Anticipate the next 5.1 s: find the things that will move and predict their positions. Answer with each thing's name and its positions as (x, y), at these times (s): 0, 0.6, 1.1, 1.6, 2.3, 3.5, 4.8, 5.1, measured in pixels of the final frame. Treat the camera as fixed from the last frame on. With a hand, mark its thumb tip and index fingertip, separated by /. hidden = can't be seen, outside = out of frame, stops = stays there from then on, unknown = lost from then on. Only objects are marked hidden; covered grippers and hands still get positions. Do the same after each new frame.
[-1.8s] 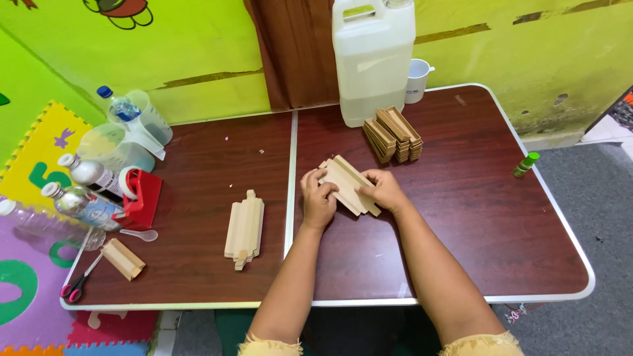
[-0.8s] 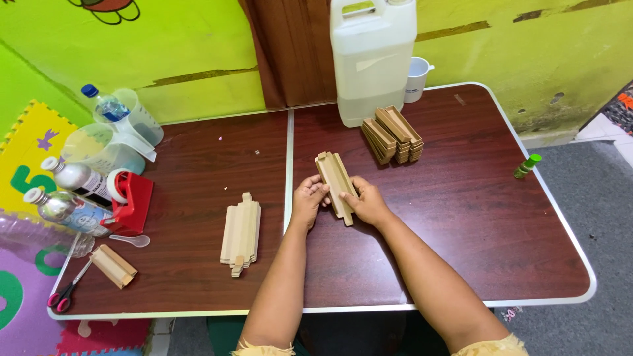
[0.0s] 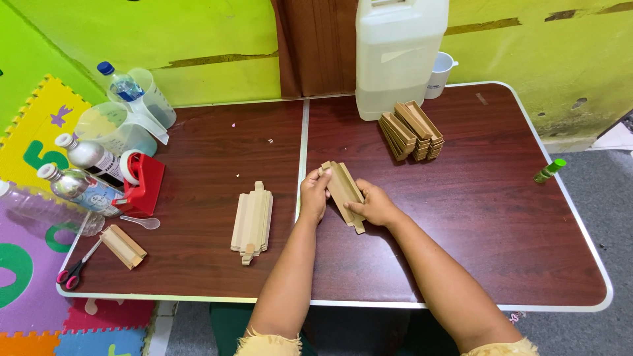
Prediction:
brown cardboard box blank: (344, 195) (349, 178) (341, 179) (340, 184) (341, 201) (335, 198) (339, 186) (337, 186)
left hand: (330, 170)/(330, 175) (345, 179)/(343, 182) (341, 181)/(340, 177) (337, 180)/(339, 179) (345, 182)/(339, 180) (315, 169)/(314, 164) (316, 167)/(322, 164) (344, 178)/(338, 179)
right hand: (344, 204)/(345, 193) (353, 188)/(358, 168) (351, 190)/(350, 168) (347, 195)/(338, 181) (348, 194)/(348, 196) (344, 200)/(344, 200) (350, 191)/(350, 192) (347, 194)/(347, 192)

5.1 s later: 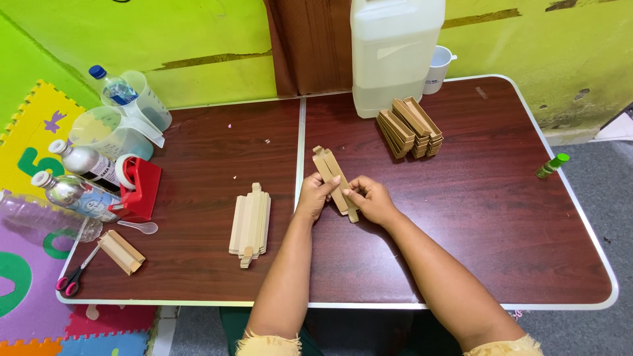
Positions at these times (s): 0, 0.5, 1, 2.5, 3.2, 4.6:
brown cardboard box blank: (335, 184) (313, 172) (330, 179) (340, 189) (344, 193) (328, 182)
left hand: (342, 175)/(336, 176) (314, 163)/(308, 171) (331, 167)/(326, 173) (341, 175)/(339, 177) (348, 179)/(345, 183) (326, 169)/(323, 167)
right hand: (345, 191)/(346, 190) (344, 195)/(348, 200) (348, 187)/(349, 176) (349, 188)/(349, 182) (347, 192)/(349, 191) (352, 187)/(350, 189)

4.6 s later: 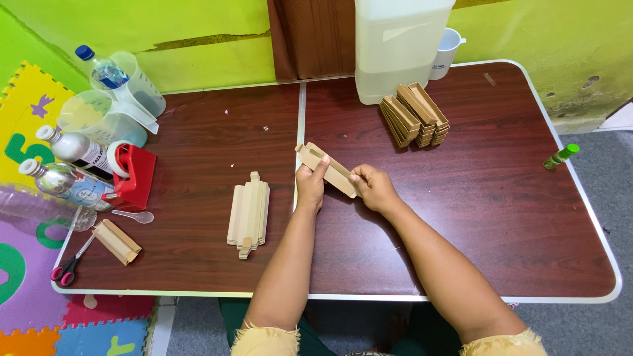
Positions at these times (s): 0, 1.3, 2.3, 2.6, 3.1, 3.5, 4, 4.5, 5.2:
brown cardboard box blank: (328, 171) (326, 178) (340, 164) (341, 165) (339, 160) (342, 162) (345, 163) stops
left hand: (327, 157)/(324, 155) (314, 155)/(308, 155) (326, 155)/(335, 162) (324, 155)/(335, 163) (340, 164)/(337, 159) (342, 164)/(337, 153) (346, 169)/(335, 156) (350, 168)/(343, 168) (347, 175)/(344, 174)

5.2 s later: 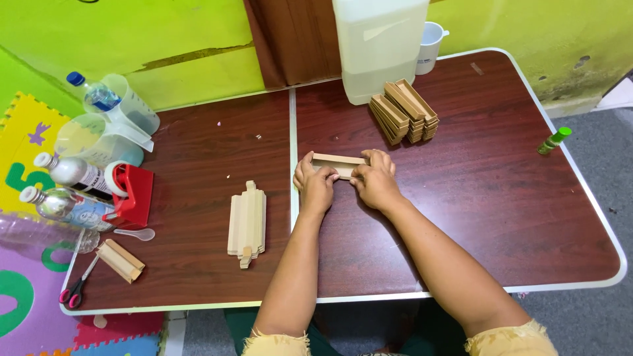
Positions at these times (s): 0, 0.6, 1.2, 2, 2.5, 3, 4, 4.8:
left hand: (339, 177)/(336, 176) (348, 177)/(345, 178) (344, 176)/(341, 177) (348, 181)/(345, 182) (340, 177)/(337, 178) (334, 176)/(334, 177) (333, 179)/(331, 179) (327, 167)/(298, 152)
right hand: (352, 183)/(355, 178) (355, 180)/(359, 180) (357, 175)/(359, 175) (352, 182)/(356, 180) (357, 176)/(361, 175) (362, 173)/(367, 173) (366, 173)/(369, 172) (362, 167)/(367, 168)

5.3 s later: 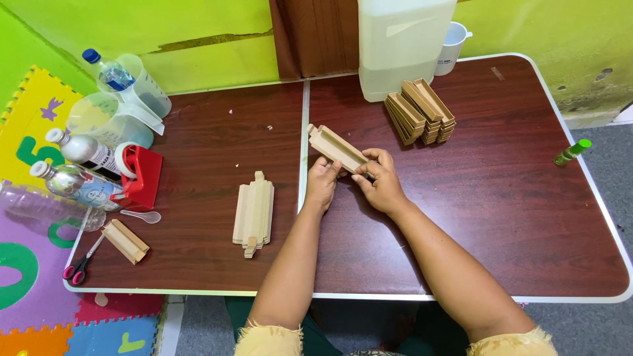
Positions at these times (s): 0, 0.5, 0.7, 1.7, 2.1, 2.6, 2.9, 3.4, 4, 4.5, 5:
brown cardboard box blank: (339, 151) (343, 157) (343, 161) (350, 168) (351, 171) stops
left hand: (340, 159)/(338, 148) (347, 158)/(345, 154) (348, 161)/(345, 154) (349, 161)/(351, 167) (345, 164)/(347, 172) (346, 159)/(350, 167) (344, 159)/(347, 168) (347, 157)/(349, 162) (339, 158)/(344, 164) (343, 159)/(348, 165) (345, 164)/(347, 159)
right hand: (354, 176)/(357, 171) (356, 171)/(357, 154) (359, 169)/(354, 157) (353, 177)/(349, 171) (355, 177)/(357, 163) (355, 178)/(356, 157) (354, 181)/(354, 159) (353, 180)/(353, 165) (352, 181)/(349, 163) stops

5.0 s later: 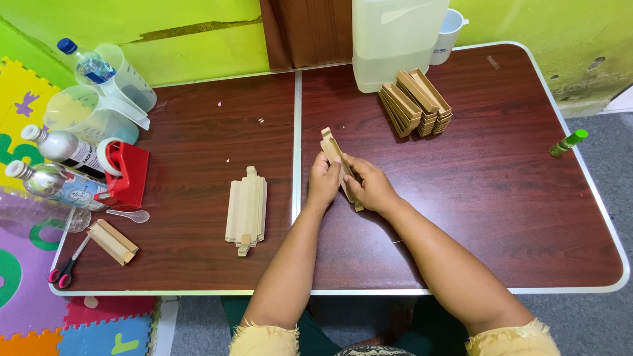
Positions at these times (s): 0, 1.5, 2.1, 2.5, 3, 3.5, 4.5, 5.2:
brown cardboard box blank: (341, 169) (336, 164) (334, 165) (335, 167) (337, 165) (336, 165) (336, 159) (332, 156)
left hand: (336, 159)/(339, 153) (328, 159)/(336, 160) (327, 158)/(334, 157) (324, 159)/(325, 152) (326, 159)/(328, 150) (326, 158)/(328, 154) (329, 148)/(334, 142) (326, 147)/(329, 139)
right hand: (344, 176)/(340, 155) (342, 189)/(339, 156) (340, 188)/(337, 158) (341, 190)/(337, 158) (342, 183)/(340, 159) (342, 189)/(338, 161) (346, 176)/(338, 158) (345, 175)/(339, 160)

